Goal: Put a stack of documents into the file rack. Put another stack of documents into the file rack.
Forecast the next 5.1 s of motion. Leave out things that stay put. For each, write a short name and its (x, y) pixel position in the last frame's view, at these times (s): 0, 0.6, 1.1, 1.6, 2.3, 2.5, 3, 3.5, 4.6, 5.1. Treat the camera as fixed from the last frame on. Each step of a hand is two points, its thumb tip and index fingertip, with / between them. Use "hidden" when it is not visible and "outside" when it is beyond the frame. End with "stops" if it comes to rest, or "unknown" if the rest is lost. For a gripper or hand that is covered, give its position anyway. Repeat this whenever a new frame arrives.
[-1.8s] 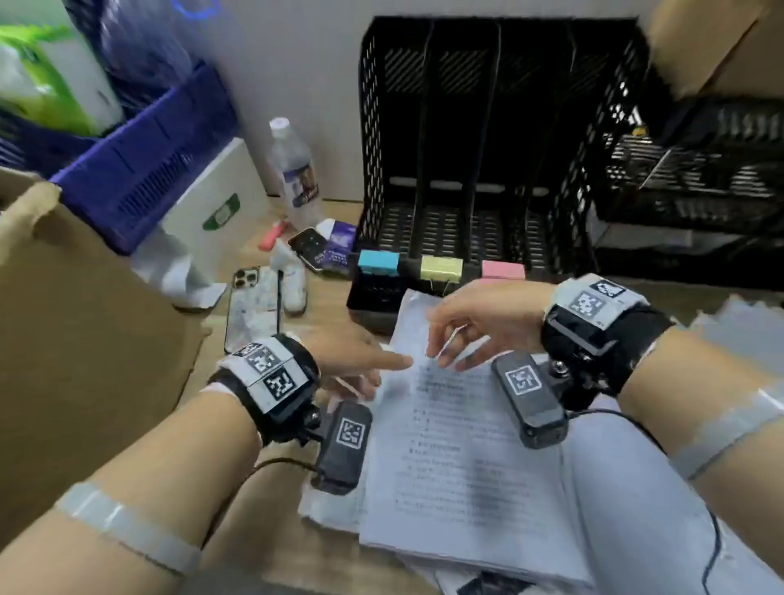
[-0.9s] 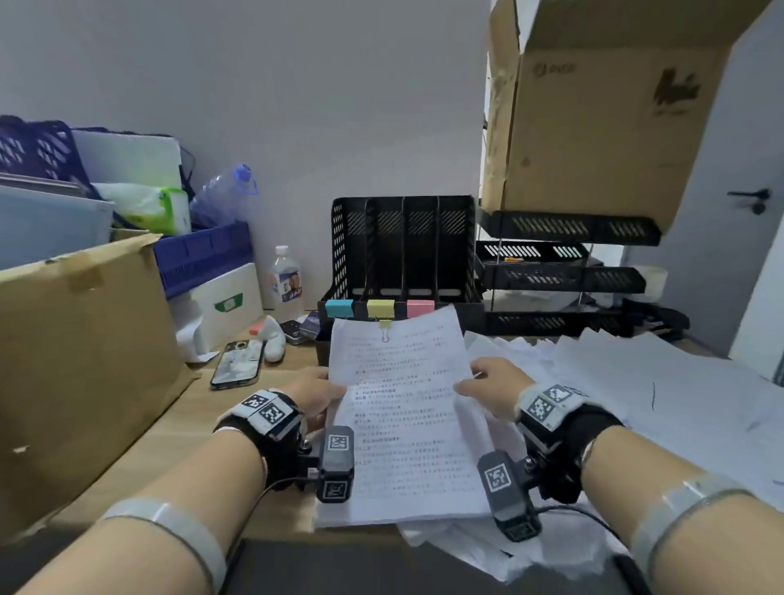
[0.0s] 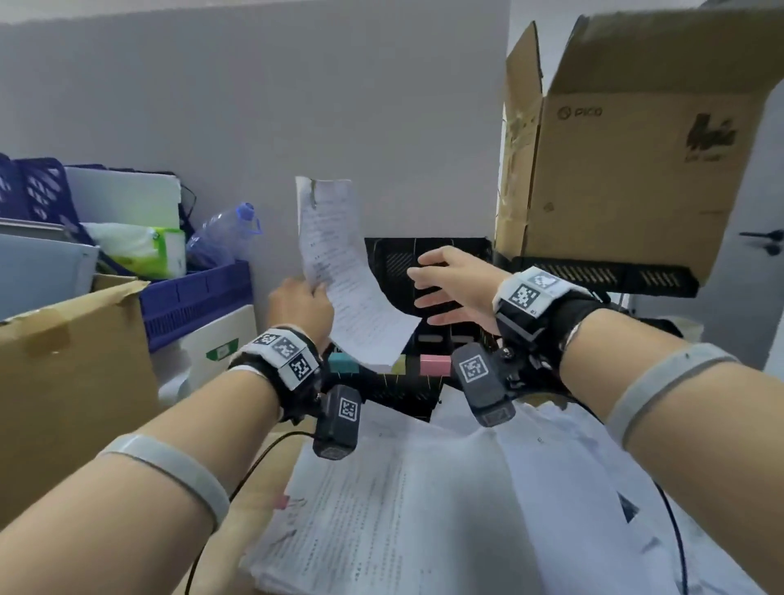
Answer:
text document stack with yellow clip: (345, 280) (396, 269) (402, 285) (403, 310) stops
text document stack with pink clip: (410, 509) (410, 509) (410, 509) (410, 509) (395, 512) (399, 500) (455, 483) (453, 432) (456, 269) (465, 273)
left hand: (322, 284)/(315, 296) (378, 283)/(387, 273) (386, 331)/(387, 336) (355, 387)/(336, 395) (299, 475)/(298, 461) (317, 421)/(314, 423) (372, 424)/(374, 422) (405, 434)/(417, 424) (419, 340)/(422, 321) (425, 342)/(428, 310)
right hand: (409, 273)/(420, 263) (413, 233)/(401, 224) (416, 273)/(401, 261) (378, 394)/(373, 397) (380, 462)/(387, 426) (384, 435)/(385, 420) (496, 413)/(480, 412) (505, 395)/(511, 384) (463, 248)/(466, 245) (476, 245)/(475, 246)

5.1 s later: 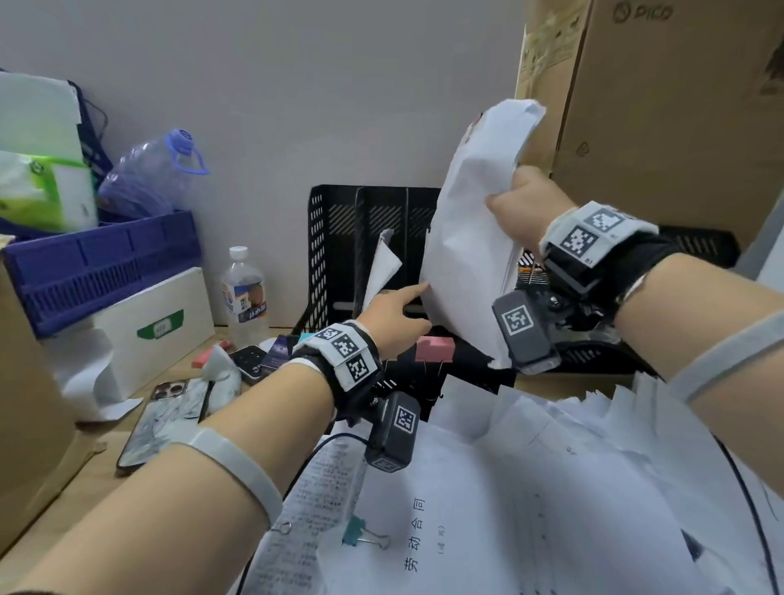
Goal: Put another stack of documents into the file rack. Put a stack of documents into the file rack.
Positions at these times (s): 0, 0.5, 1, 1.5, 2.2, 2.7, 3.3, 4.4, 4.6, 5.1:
text document stack with pink clip: (475, 233) (430, 265) (445, 289) stops
title-page document stack with teal clip: (478, 528) (478, 528) (478, 528) (478, 528) (493, 530) (505, 499) (407, 405) (347, 210) (351, 206) (328, 265)
left hand: (421, 320)/(424, 280) (428, 330)/(404, 280) (402, 315)/(407, 312) (390, 496)/(371, 497) (395, 481)/(393, 483) (381, 458)/(386, 441) (376, 449)/(381, 417) (297, 296)/(303, 225) (309, 293)/(320, 250) (338, 311)/(327, 320)
right hand: (498, 195)/(496, 197) (446, 244)/(442, 259) (434, 336)/(431, 350) (440, 473)/(437, 439) (445, 464)/(445, 445) (525, 409)/(540, 423) (483, 334)/(474, 345) (371, 185)/(352, 138) (375, 189)/(364, 146) (330, 256)/(328, 264)

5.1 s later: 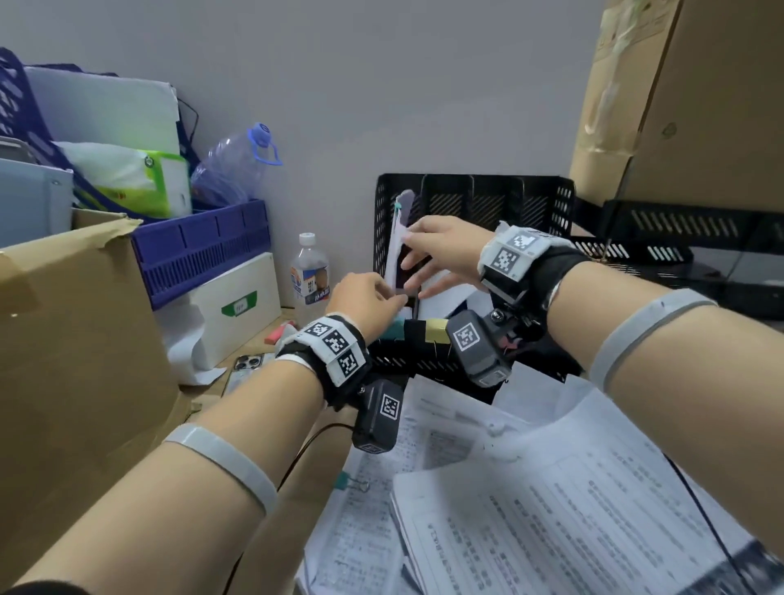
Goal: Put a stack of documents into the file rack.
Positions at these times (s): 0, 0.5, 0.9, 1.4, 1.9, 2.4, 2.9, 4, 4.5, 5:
title-page document stack with teal clip: (396, 252) (410, 268) stops
black-banded document stack with pink clip: (557, 509) (557, 509) (579, 574) (578, 523) (555, 416) (648, 265) (631, 206) (508, 263) (525, 279) (525, 279)
left hand: (406, 295)/(395, 304) (439, 496)/(409, 491) (444, 413)/(442, 399) (461, 427)/(456, 417) (491, 412)/(500, 399) (603, 324)/(605, 308) (524, 311)/(490, 279) (477, 312)/(486, 267) (471, 469)/(445, 462) (472, 454)/(473, 442)
right hand: (405, 242)/(400, 250) (452, 452)/(436, 440) (512, 413)/(513, 425) (621, 409)/(605, 407) (633, 363)/(650, 341) (594, 296)/(592, 281) (620, 224)/(610, 209) (509, 297)/(505, 299) (547, 445)/(550, 444) (571, 462)/(585, 475)

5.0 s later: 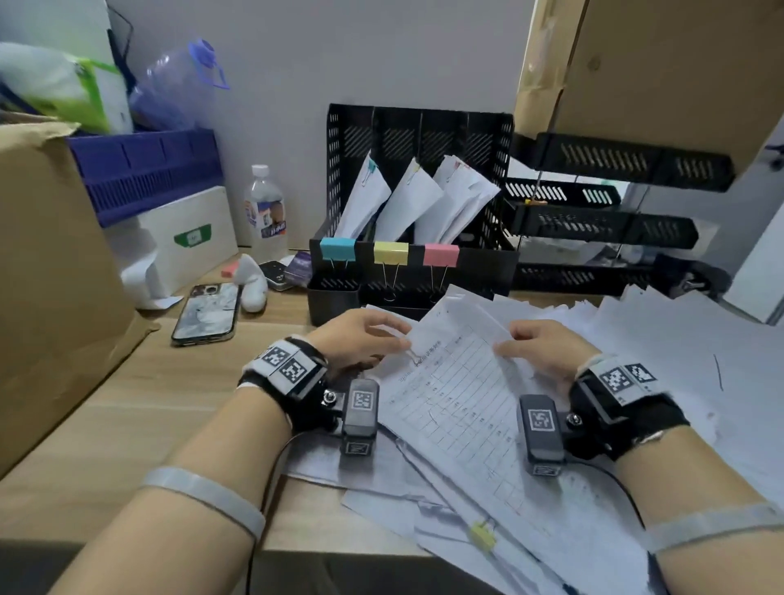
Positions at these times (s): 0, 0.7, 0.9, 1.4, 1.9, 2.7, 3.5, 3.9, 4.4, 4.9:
table form stack with yellow clip: (490, 423) (485, 407) (464, 368) (446, 182) (521, 29) (408, 135) (418, 200) stops
illustrated document stack with yellow clip: (490, 540) (490, 540) (490, 540) (490, 540) (490, 540) (490, 540) (490, 540) (554, 483) (516, 372) (480, 355)
left hand: (411, 346)/(412, 338) (397, 331)/(401, 327) (399, 320)/(401, 318) (412, 191)/(413, 220) (412, 214)/(437, 218) (367, 208)/(372, 183) (433, 354)/(419, 369) (446, 398)/(447, 390) (417, 344)/(416, 337) (402, 316)/(402, 308)
right hand: (492, 351)/(503, 360) (513, 330)/(512, 340) (518, 297)/(518, 311) (419, 192)/(450, 185) (518, 56)/(501, 32) (395, 153)/(397, 159) (462, 385)/(441, 373) (484, 385)/(486, 375) (526, 294)/(530, 298) (530, 283)/(532, 287)

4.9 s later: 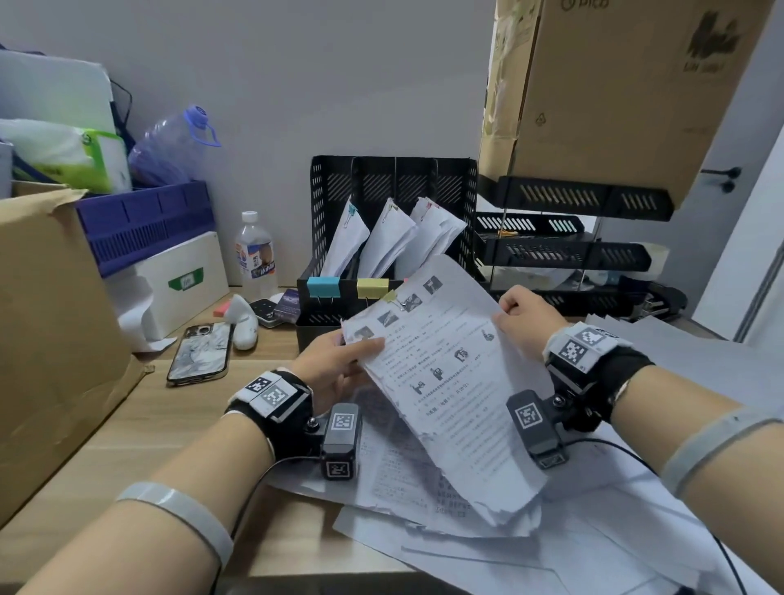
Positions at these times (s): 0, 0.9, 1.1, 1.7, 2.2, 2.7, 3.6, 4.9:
illustrated document stack with yellow clip: (453, 380) (466, 183) (478, 120) (395, 144) (385, 175) (378, 201) (394, 231) (394, 231)
densely printed document stack with teal clip: (404, 472) (404, 472) (404, 472) (404, 472) (404, 472) (404, 472) (402, 438) (336, 286)
left hand: (383, 348)/(384, 340) (443, 219)/(434, 201) (414, 267)/(417, 250) (360, 249)/(352, 216) (357, 261)/(353, 226) (385, 264)/(375, 212) (323, 378)/(317, 360) (317, 302)/(331, 301)
right hand: (498, 311)/(500, 315) (463, 192)/(455, 173) (477, 137)/(476, 125) (402, 149)/(398, 141) (389, 190)/(386, 207) (373, 255)/(375, 264) (394, 384)/(397, 382) (386, 268)/(409, 253)

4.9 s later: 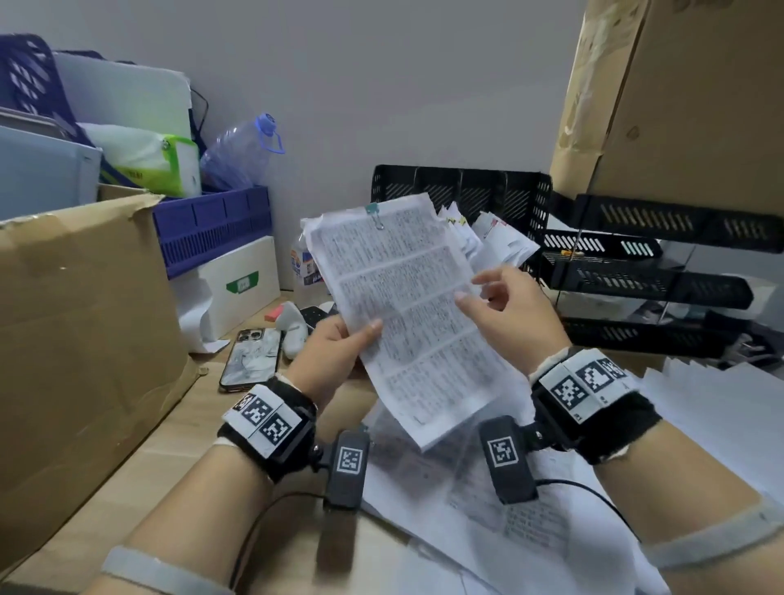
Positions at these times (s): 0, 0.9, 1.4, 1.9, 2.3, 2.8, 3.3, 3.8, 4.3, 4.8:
title-page document stack with teal clip: hidden (388, 227) (363, 214) (352, 220) (359, 219) (379, 226) (404, 241) stops
densely printed document stack with teal clip: (407, 313) (490, 120) (410, 160) (384, 164) (404, 202) (398, 233) (415, 247) stops
column-printed document stack with teal clip: (496, 497) (496, 497) (496, 497) (496, 497) (496, 497) (496, 497) (496, 497) (496, 472) (491, 419) (469, 276)
left hand: (377, 323)/(391, 322) (406, 287)/(390, 270) (367, 278)/(361, 242) (372, 282)/(377, 244) (374, 280)/(364, 240) (379, 285)/(383, 263) (394, 416)/(383, 401) (400, 389)/(401, 382) (421, 386)/(427, 368) (420, 279)/(424, 283)
right hand: (455, 292)/(479, 276) (472, 148)/(472, 144) (410, 186)/(408, 174) (398, 210)/(389, 212) (410, 233)/(405, 238) (396, 275)/(391, 288) (450, 418)/(456, 388) (477, 381)/(481, 392) (536, 342)/(527, 346) (456, 282)/(490, 246)

